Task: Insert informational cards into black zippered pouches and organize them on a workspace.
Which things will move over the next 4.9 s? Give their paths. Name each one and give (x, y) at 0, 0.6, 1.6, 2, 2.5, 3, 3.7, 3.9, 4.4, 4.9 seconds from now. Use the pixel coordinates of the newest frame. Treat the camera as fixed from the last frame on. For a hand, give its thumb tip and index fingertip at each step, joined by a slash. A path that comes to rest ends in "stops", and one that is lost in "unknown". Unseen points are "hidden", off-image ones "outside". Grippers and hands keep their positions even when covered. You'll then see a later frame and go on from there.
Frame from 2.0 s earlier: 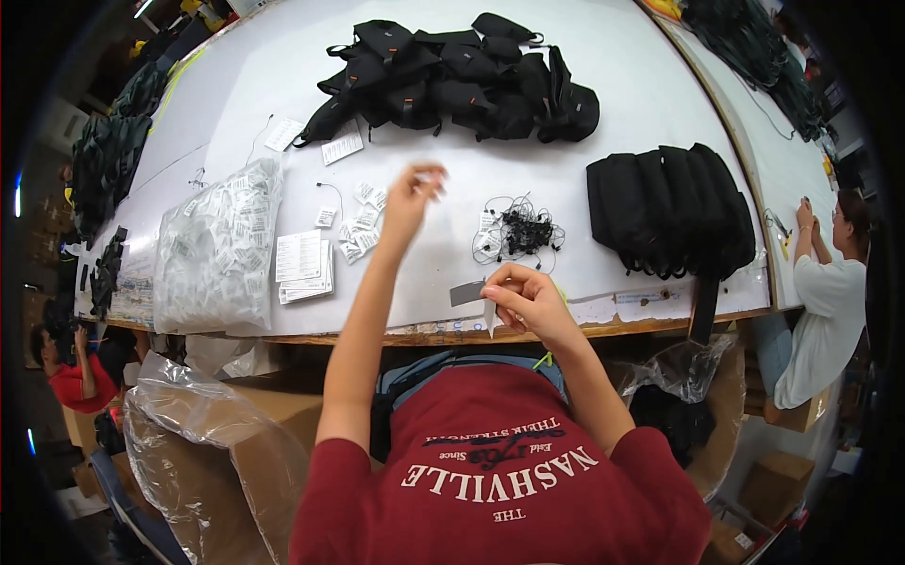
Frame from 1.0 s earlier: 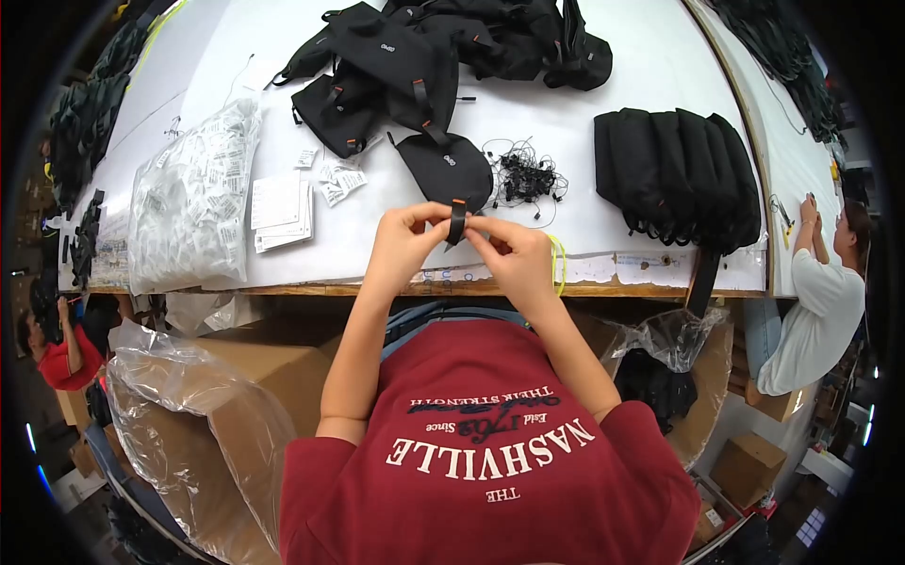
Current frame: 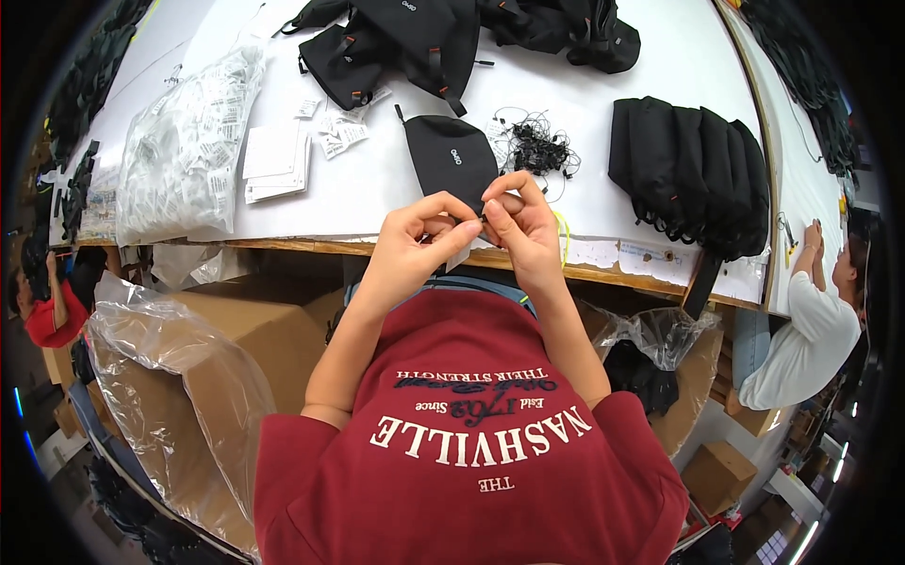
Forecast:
black zippered pouch: (451, 158) (449, 161) (450, 199) (433, 217) (436, 232) (409, 197) (451, 301) (451, 306) (444, 269) (455, 259)
black and white tag cards on string: (458, 256) (456, 259) (506, 286) (499, 280) (490, 272) (480, 263) (538, 157) (518, 182) (568, 157) hidden
left hand: (472, 227)/(470, 228) (471, 232)/(467, 236) (453, 257)/(446, 192) (412, 240)/(421, 219) (400, 257)/(414, 240) (384, 238)/(365, 232) (428, 336)/(434, 320) (436, 341)/(434, 328) (407, 293)/(404, 273) (430, 287)/(435, 272)
right hand: (491, 203)/(491, 198) (484, 211)/(486, 205) (475, 196)/(479, 192) (467, 234)/(472, 227) (459, 252)/(463, 247) (476, 284)/(471, 245) (556, 153)/(534, 167) (528, 169)/(495, 197) (571, 151)/(573, 199) (470, 277)/(486, 275)

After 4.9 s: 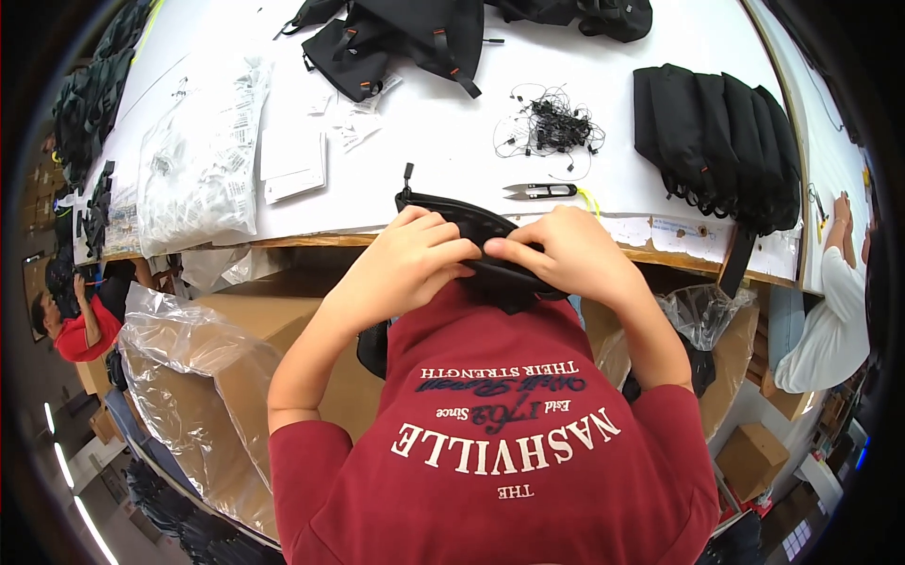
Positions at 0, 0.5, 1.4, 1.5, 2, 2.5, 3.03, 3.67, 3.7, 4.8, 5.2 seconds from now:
black zippered pouch: (478, 247) (468, 233) (445, 193) (444, 192) (482, 259) (423, 192) (489, 173) (489, 204) (494, 203) (792, 166) (796, 165)
left hand: (458, 276)/(461, 260) (366, 124)/(355, 114) (375, 134)/(393, 127) (372, 132)/(391, 126) (483, 166)/(504, 156) (364, 97)/(396, 94) (430, 235)/(377, 113) (418, 171)/(425, 160) (414, 172)/(421, 163) (312, 155)/(276, 136) (298, 154)/(260, 141)
right hand: (497, 263)/(514, 259) (515, 265)/(523, 256) (543, 206)/(557, 243) (540, 211)/(557, 242) (518, 160)/(518, 143) (507, 263)/(499, 251) (556, 188)/(530, 184) (561, 218)/(559, 181) (561, 224)/(554, 191) (783, 199)/(798, 176) (792, 196)/(808, 176)

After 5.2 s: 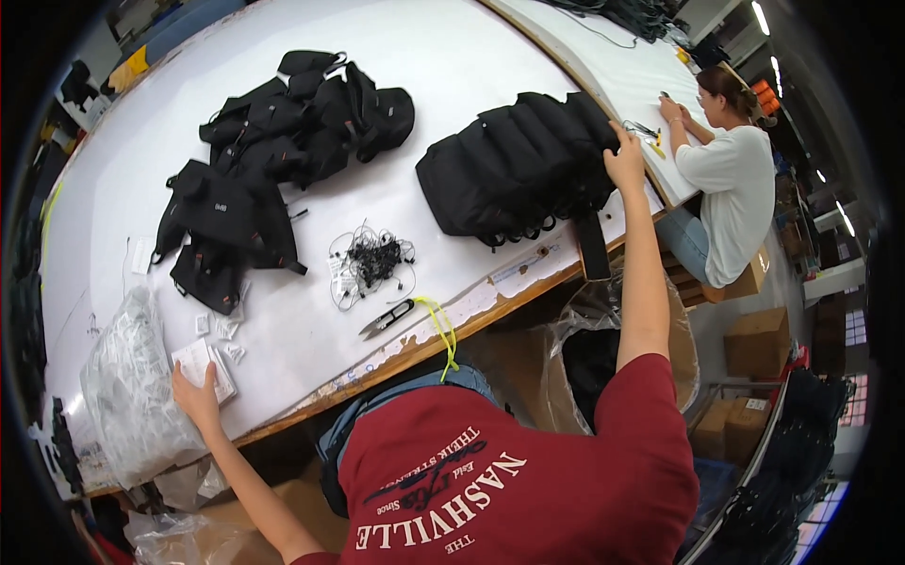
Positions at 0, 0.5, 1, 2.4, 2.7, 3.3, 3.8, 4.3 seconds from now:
black and white tag cards on string: (194, 364) (225, 355) (265, 382) (331, 378) (336, 385) (363, 383) (360, 390) (374, 327)
thin black tag string: hidden hidden (407, 273) (338, 345) (348, 357) (356, 376) (350, 357) (387, 300)
left hand: (208, 365)/(175, 362) (227, 375)/(186, 351) (268, 391)/(245, 363) (340, 376)/(329, 359) (332, 389)/(335, 376) (355, 382)/(350, 377) (335, 346)/(337, 346) (286, 248)/(281, 253)
right hand: (609, 151)/(613, 121) (414, 281)/(408, 274) (426, 288)/(424, 283) (349, 350)/(348, 340) (356, 359)/(354, 350) (364, 380)/(358, 371) (357, 365)/(361, 366) (387, 316)/(385, 320)

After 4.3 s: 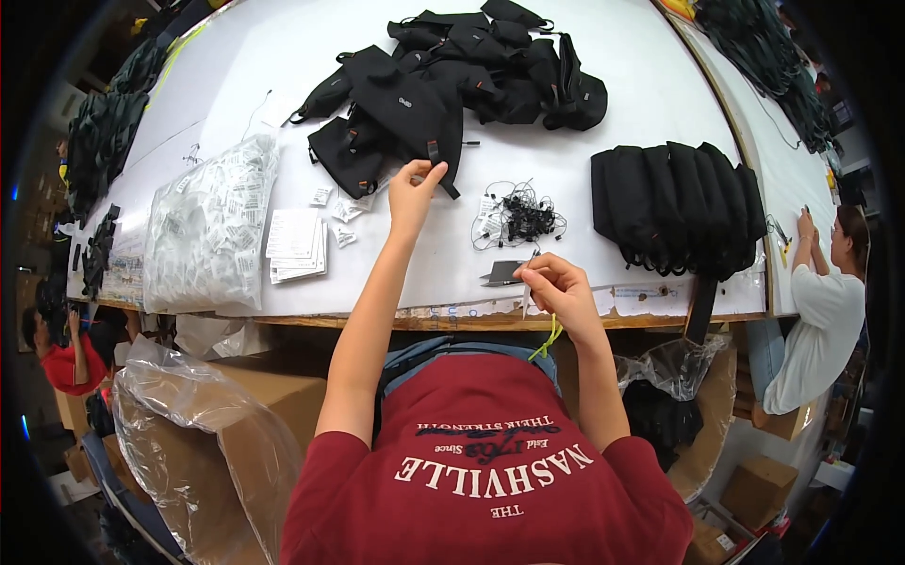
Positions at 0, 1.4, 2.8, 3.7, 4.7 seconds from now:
black zippered pouch: (407, 110) (470, 229) (464, 227) (466, 221) (454, 312)
black and white tag cards on string: (508, 275) (496, 313) hidden (497, 332) hidden
thin black tag string: (532, 258) (482, 277) (484, 274) hidden hidden
left hand: (445, 166)/(435, 168) (453, 262)/(454, 261) (478, 278)/(476, 280) (482, 314)/(479, 293) (435, 327)/(450, 312)
right hand: (524, 272)/(519, 275) (510, 260)/(508, 257) (489, 269)/(488, 272) (477, 243)/(480, 232) (496, 308)/(479, 298)

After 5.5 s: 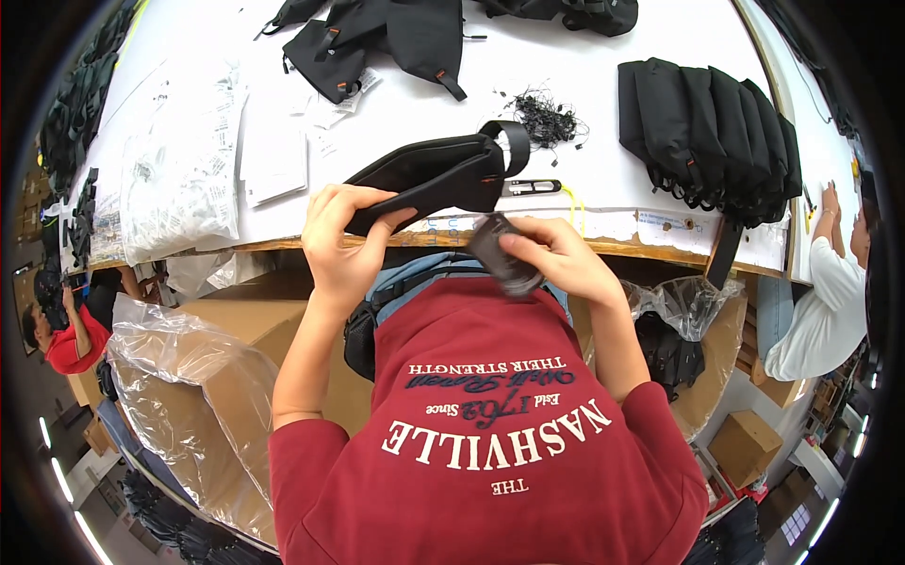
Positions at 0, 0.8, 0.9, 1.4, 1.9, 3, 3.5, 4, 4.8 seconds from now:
black zippered pouch: (431, 179) (452, 281) (451, 281) (452, 282) (466, 256) (460, 187) (454, 170) (426, 178) (414, 181)
black and white tag cards on string: (505, 254) (535, 132) (526, 121) (511, 109) (455, 233) hidden hidden hidden hidden
thin black tag string: hidden (548, 201) (541, 200) (517, 192) hidden hidden hidden hidden hidden
small white silica gel packet: hidden hidden hidden hidden hidden (404, 104) (471, 178) hidden hidden
left hand: (395, 209)/(384, 200) (427, 314)/(415, 299) (432, 316)/(423, 298) (437, 327)/(432, 304) (451, 277)/(457, 255) (397, 97)/(392, 88) (340, 109)/(324, 97) (351, 140)/(358, 130) (311, 134)/(330, 107)
right hand: (503, 250)/(493, 229) (549, 122)/(525, 137) (538, 119)/(519, 134) (521, 103)/(514, 132) (483, 250)/(503, 238) (507, 225)/(516, 215) (505, 213)/(510, 203) (509, 165)/(523, 182) (520, 240)/(506, 200)

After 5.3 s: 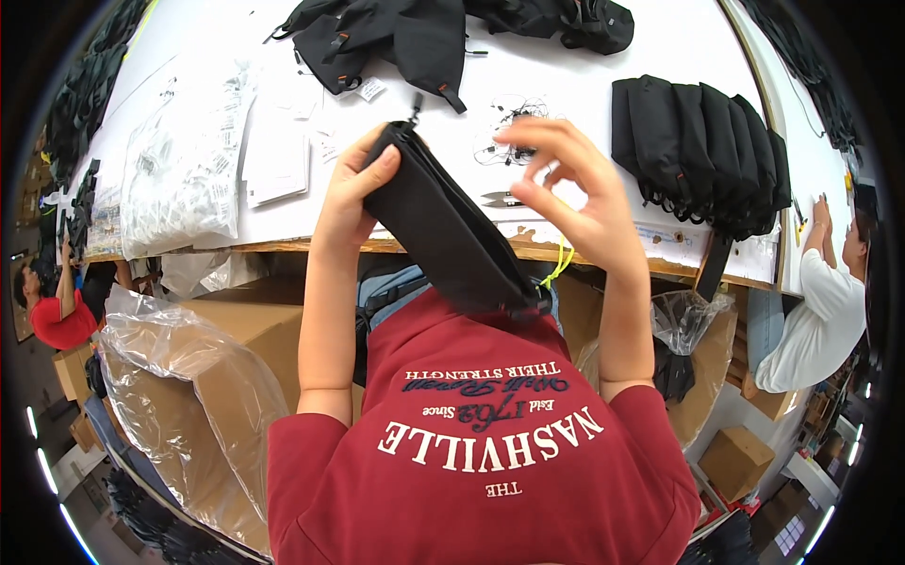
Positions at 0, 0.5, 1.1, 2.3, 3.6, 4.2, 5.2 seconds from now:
black zippered pouch: (450, 226) (448, 230) (394, 201) (449, 195) (812, 156) (774, 183) (790, 185)
left hand: (391, 152)/(410, 131) (389, 127)/(413, 116) (321, 106)/(350, 98) (393, 226)/(373, 166) (260, 172)/(223, 157) (277, 180)/(236, 164) (276, 160)/(229, 154)
right hand: (510, 197)/(498, 154) (471, 190)/(474, 179) (472, 276)/(473, 266) (551, 169)/(515, 180) (805, 184)/(818, 179) (768, 183)/(778, 162) (591, 172)/(599, 177)

